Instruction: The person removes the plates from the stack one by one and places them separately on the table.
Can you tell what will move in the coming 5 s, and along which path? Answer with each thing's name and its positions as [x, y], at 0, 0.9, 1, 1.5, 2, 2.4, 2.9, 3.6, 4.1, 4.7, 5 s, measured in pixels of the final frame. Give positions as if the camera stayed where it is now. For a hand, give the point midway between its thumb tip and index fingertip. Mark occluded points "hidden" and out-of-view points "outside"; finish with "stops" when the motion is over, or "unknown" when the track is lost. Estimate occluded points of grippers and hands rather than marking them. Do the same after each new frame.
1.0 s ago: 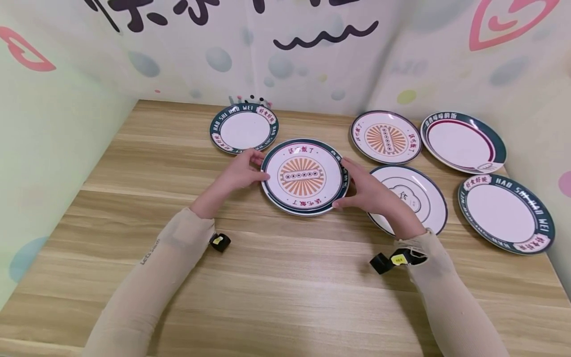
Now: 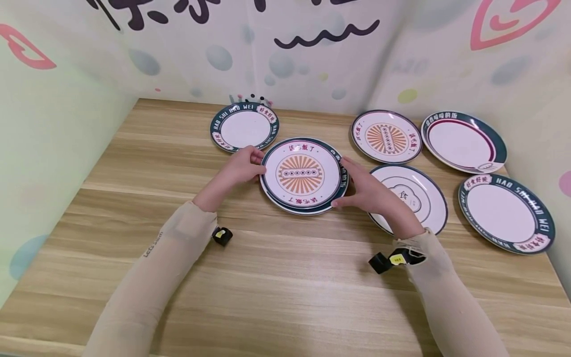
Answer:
white plate with orange sunburst: [301, 174] [288, 170] [287, 170] [279, 165] [270, 160] [261, 155] [247, 148] [216, 131] [197, 121] [181, 118] [181, 118]
left hand: [264, 163] [253, 155] [252, 155] [243, 154] [233, 150] [223, 147] [209, 143] [181, 137] [165, 135] [156, 134] [157, 133]

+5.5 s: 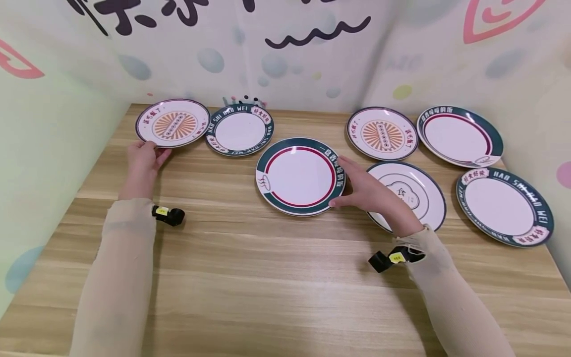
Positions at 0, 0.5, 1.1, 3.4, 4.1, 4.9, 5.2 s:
left hand: [155, 140] [151, 140] [150, 142] [215, 153] [233, 161] [248, 165] [253, 167]

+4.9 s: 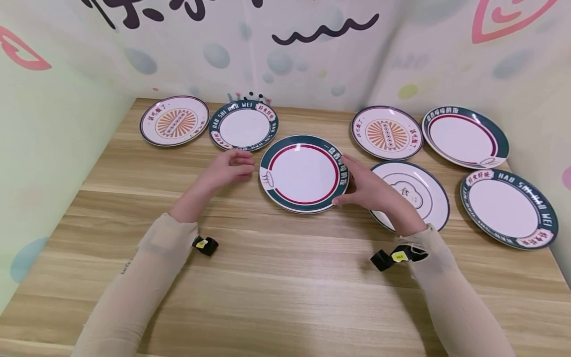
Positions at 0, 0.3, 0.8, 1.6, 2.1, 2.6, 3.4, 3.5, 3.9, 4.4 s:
teal-rimmed plate with red ring: [304, 174] [304, 174] [304, 174] [305, 174] [301, 171] [281, 170] [222, 171] [214, 173] [189, 178] [178, 184]
left hand: [252, 162] [257, 163] [262, 164] [262, 165] [259, 160] [240, 157] [182, 159] [174, 161] [146, 171] [135, 179]

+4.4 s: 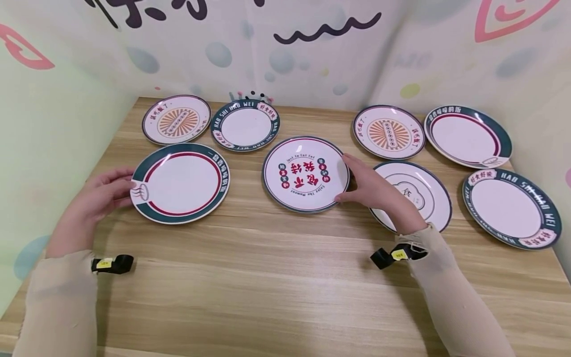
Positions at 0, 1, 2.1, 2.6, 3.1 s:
left hand: [137, 177] [144, 177] [143, 166] [141, 157] unknown

